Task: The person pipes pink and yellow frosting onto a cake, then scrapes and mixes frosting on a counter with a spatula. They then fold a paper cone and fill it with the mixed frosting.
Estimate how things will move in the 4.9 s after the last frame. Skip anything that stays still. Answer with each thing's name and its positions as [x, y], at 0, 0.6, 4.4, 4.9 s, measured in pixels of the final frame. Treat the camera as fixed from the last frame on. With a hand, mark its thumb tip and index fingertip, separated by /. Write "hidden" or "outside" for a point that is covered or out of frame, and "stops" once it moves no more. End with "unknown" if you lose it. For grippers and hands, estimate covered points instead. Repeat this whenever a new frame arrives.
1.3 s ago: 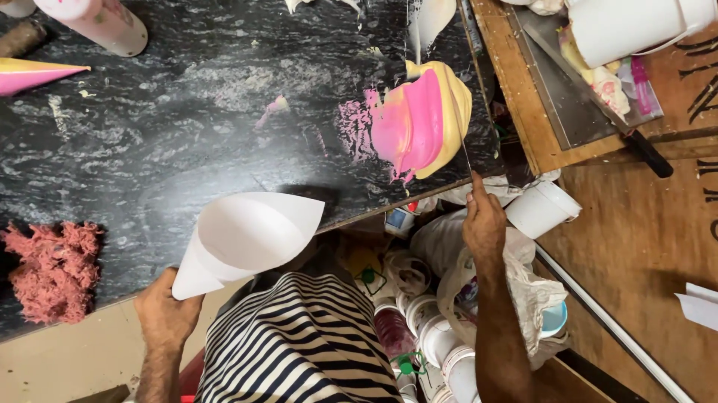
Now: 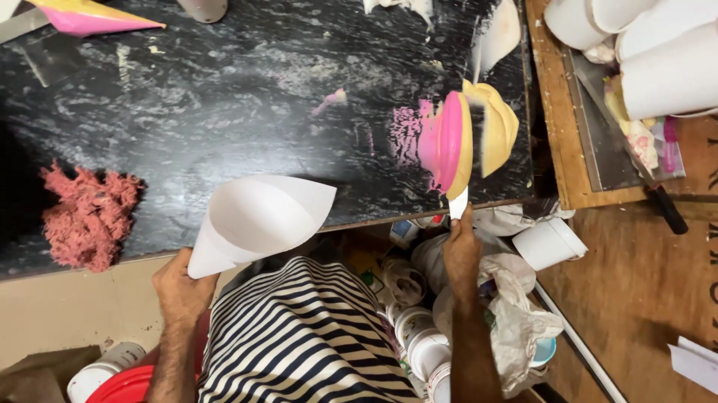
white paper piping cone: [258, 222] [273, 222] [318, 278] [347, 275]
metal icing spatula: [460, 174] [447, 165] hidden hidden
left hand: [216, 256]/[203, 262] [219, 258]/[201, 262] [309, 241]/[276, 213] [336, 253]/[297, 208]

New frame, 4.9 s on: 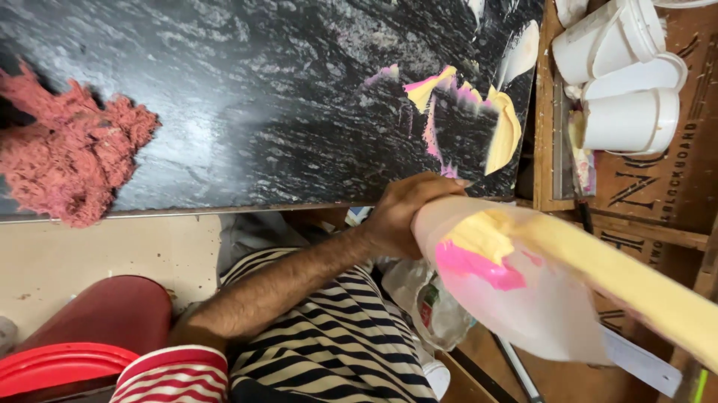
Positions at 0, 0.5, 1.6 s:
white paper piping cone: [505, 274] [375, 276] [183, 358]
metal icing spatula: hidden [581, 186] [422, 114]
left hand: [464, 246]/[460, 186] [442, 254]/[447, 193] [358, 251]/[358, 168]

